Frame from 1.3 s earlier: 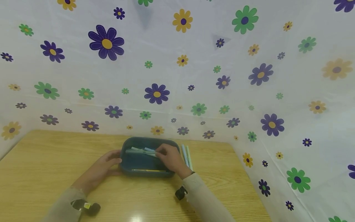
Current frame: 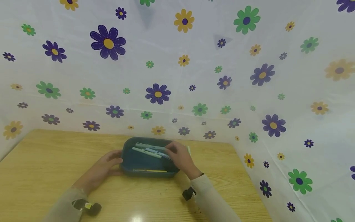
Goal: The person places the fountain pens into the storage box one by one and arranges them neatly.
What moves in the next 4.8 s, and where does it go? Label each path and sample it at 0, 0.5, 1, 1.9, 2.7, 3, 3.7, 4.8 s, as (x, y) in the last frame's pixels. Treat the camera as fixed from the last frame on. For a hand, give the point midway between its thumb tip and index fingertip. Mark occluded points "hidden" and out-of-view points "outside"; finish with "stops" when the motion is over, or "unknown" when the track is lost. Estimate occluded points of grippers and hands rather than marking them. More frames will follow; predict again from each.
gray-green fountain pen: (151, 147) (160, 146) (170, 148) (182, 149) (192, 148) (194, 148) (199, 146) (200, 151)
right hand: (167, 148) (176, 148) (185, 150) (197, 149) (206, 148) (207, 148) (213, 147) (210, 152)

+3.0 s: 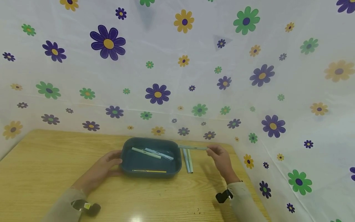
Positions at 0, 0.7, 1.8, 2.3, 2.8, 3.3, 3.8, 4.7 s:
gray-green fountain pen: (194, 148) (199, 147) (200, 151) (197, 155) (194, 158) stops
right hand: (207, 148) (213, 147) (210, 153) (205, 162) (200, 166) (198, 167) (205, 157) (200, 154)

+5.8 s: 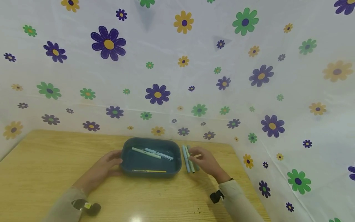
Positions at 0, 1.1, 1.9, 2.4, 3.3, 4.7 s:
yellow fountain pen: (149, 171) (149, 171) (149, 171) (148, 170) (147, 167) (146, 161)
right hand: (189, 153) (165, 163) (161, 169) (162, 167) (162, 163) (163, 159)

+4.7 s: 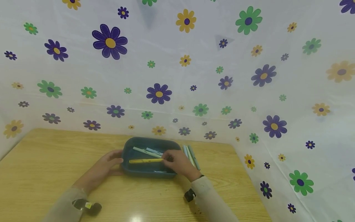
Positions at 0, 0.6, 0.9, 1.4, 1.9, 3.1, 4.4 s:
yellow fountain pen: (146, 160) (148, 158) (148, 157) (149, 154) (149, 152) (170, 149) (186, 149)
right hand: (164, 158) (165, 157) (165, 156) (166, 155) (167, 153) (186, 152) (199, 154)

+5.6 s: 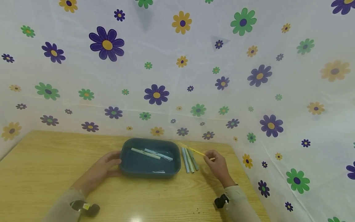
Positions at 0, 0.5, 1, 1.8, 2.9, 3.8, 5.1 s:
yellow fountain pen: (194, 150) (198, 151) (202, 151) (197, 156) (197, 158) (194, 158) (193, 157)
right hand: (204, 154) (207, 155) (210, 155) (204, 164) (201, 168) (198, 166) (201, 156)

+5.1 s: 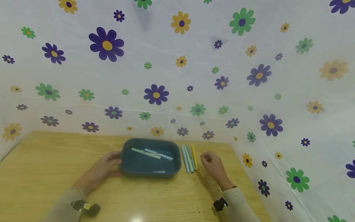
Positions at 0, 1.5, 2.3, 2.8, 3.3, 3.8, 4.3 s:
right hand: (201, 155) (190, 149) (180, 150) (172, 151) (165, 153) (162, 154) (161, 156)

